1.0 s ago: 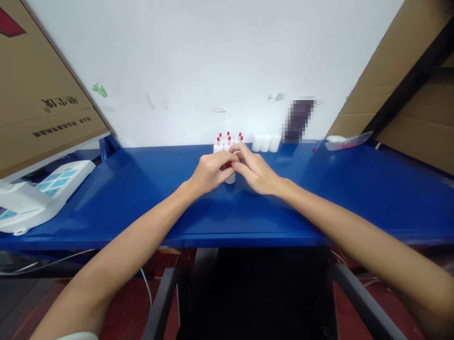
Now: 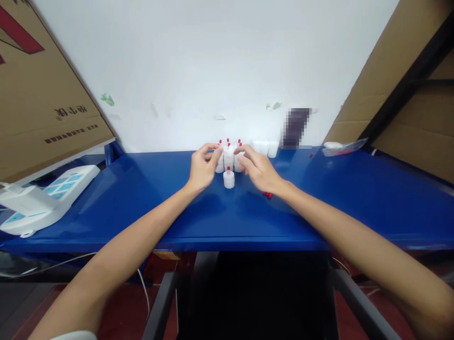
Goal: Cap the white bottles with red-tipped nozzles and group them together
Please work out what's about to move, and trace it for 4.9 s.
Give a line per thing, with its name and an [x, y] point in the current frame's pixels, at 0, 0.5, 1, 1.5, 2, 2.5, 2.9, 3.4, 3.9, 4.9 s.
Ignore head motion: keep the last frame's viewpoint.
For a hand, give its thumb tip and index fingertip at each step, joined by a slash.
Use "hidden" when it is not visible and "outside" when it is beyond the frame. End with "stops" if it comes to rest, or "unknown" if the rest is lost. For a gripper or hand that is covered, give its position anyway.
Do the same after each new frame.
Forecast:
left hand: [225, 150]/[222, 153] [227, 156]/[226, 155] [230, 158]/[226, 159] [234, 162]/[228, 163] [208, 148]/[205, 167] [224, 155]/[226, 148] [238, 165]/[231, 165] [237, 168]/[233, 169] [232, 172]/[236, 175] [227, 160]/[226, 164]
right hand: [236, 157]/[234, 158] [238, 160]/[242, 171] [243, 164]/[249, 169] [243, 161]/[237, 162] [241, 156]/[231, 152] [237, 162]/[231, 161] [235, 167]/[230, 166] [232, 172]/[232, 173] [233, 176]/[240, 181] [231, 176]/[237, 176]

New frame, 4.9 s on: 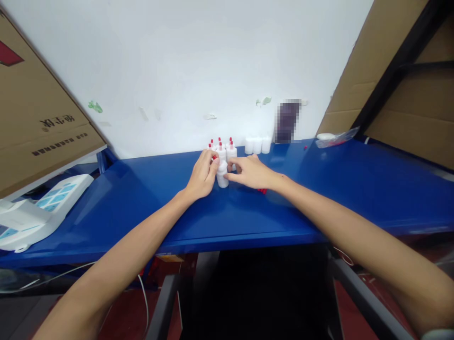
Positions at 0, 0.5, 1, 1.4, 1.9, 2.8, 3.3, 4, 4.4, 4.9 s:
stack of white nozzles with red tip: [223, 176] [222, 175] [213, 172] [212, 169] [212, 167] stops
stack of uncapped white nozzles: [266, 145] [266, 145] [266, 145] [266, 145] [266, 145] [267, 153] [263, 156] [276, 172] [273, 173] [273, 174]
left hand: [219, 160]/[219, 164] [221, 163]/[219, 163] [212, 159]/[210, 161] [210, 155]/[207, 155] [209, 153]/[207, 156] [244, 196]/[226, 195] [241, 190]/[246, 195] [239, 199]/[235, 197] [236, 197]/[221, 199] [240, 195]/[230, 199]
right hand: [225, 175]/[231, 174] [221, 184]/[234, 186] [239, 158]/[243, 166] [279, 136]/[275, 141] [269, 144]/[273, 134] [266, 142]/[268, 144] [260, 154]/[261, 158] [263, 177]/[262, 179] [260, 179]/[259, 182] [260, 179]/[257, 182]

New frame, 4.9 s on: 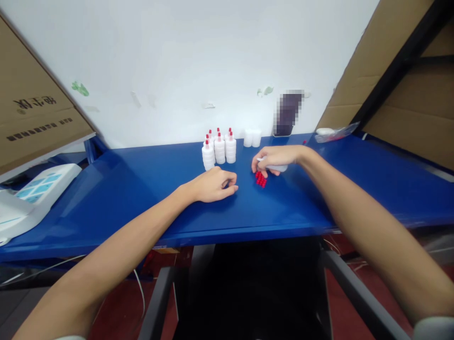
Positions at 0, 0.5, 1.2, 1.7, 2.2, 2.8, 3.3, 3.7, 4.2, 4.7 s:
stack of uncapped white nozzles: [275, 166] [271, 168] [256, 166] [253, 158] [255, 144] [253, 148] [252, 150] stops
small bunch of red tip caps: hidden hidden [249, 177] [245, 179] [245, 179] [247, 180] [248, 181] [242, 181] [237, 181] [236, 182]
left hand: [238, 188]/[227, 192] [236, 191]/[227, 191] [236, 189]/[226, 191] [236, 187]/[227, 190] [243, 182]/[251, 175] [245, 183]/[253, 179] [243, 183]/[251, 184] [233, 181]/[243, 183] stops
right hand: [259, 172]/[255, 175] [256, 174]/[254, 177] [247, 174]/[247, 177] [244, 168]/[241, 171] [245, 148]/[247, 152] [246, 151]/[245, 153] [245, 154]/[244, 156] stops

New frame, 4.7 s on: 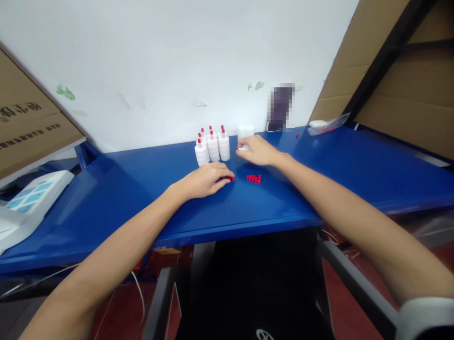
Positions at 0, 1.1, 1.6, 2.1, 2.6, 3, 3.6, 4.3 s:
stack of uncapped white nozzles: [244, 148] [242, 150] [239, 155] [240, 162] stops
left hand: [230, 180]/[235, 181] [233, 198]/[213, 195] [228, 182]/[212, 190] [232, 183]/[222, 185] [227, 182]/[220, 182] [223, 180]/[222, 180] [217, 179]/[220, 179] [226, 179]/[226, 177]
right hand: [239, 152]/[239, 154] [235, 156]/[233, 157] [235, 163]/[230, 165] [232, 175]/[235, 177] [231, 179]/[233, 179] stops

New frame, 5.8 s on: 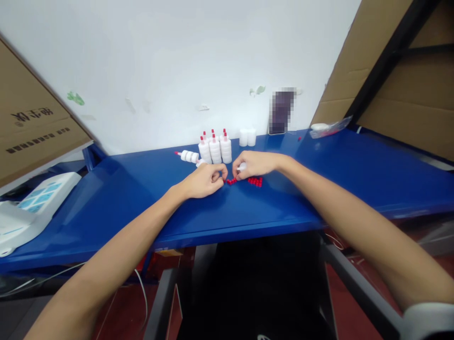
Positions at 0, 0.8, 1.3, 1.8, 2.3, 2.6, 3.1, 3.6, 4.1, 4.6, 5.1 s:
stack of white nozzles with red tip: [189, 156] [172, 174] [172, 174] [175, 173] [175, 175] [178, 176] [190, 173] [197, 166] [200, 161] stops
short stack of white nozzles with red tip: [201, 163] [195, 168] [195, 168] [187, 177] [192, 175] [188, 178] [197, 173] [205, 167] [209, 162] [202, 168] [201, 170]
stack of uncapped white nozzles: [242, 167] [243, 167] hidden hidden hidden hidden hidden hidden hidden hidden [249, 134]
left hand: [219, 183]/[223, 183] [154, 152]/[154, 160] [152, 154]/[152, 166] [179, 183]/[182, 163] [184, 181]/[185, 169] [188, 186]/[187, 175] [188, 182]/[190, 172] [186, 173]/[191, 157] [196, 169]/[196, 153] [202, 159]/[197, 153] [207, 160]/[206, 153]
right hand: [240, 179]/[237, 181] [239, 178]/[235, 178] [205, 171]/[193, 163] [189, 178]/[189, 176] [194, 181]/[189, 174] [187, 185]/[186, 177] [198, 179]/[191, 169] [210, 172]/[192, 161] [214, 171]/[200, 160] [203, 177]/[201, 166] [233, 143]/[243, 142]

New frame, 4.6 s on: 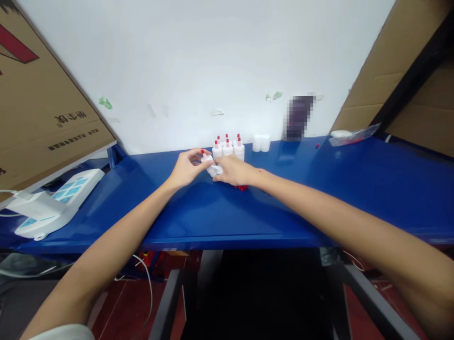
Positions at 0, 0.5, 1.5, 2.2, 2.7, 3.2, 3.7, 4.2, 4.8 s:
left hand: [214, 163]/[210, 157] [219, 164]/[219, 157] [218, 175]/[207, 183] [254, 188]/[236, 184] [250, 192]/[233, 189] [250, 193]/[234, 187] [250, 193]/[234, 189] [254, 188]/[235, 189] [254, 183]/[235, 191]
right hand: [214, 180]/[213, 170] [246, 148]/[257, 147] [251, 155]/[258, 166] stops

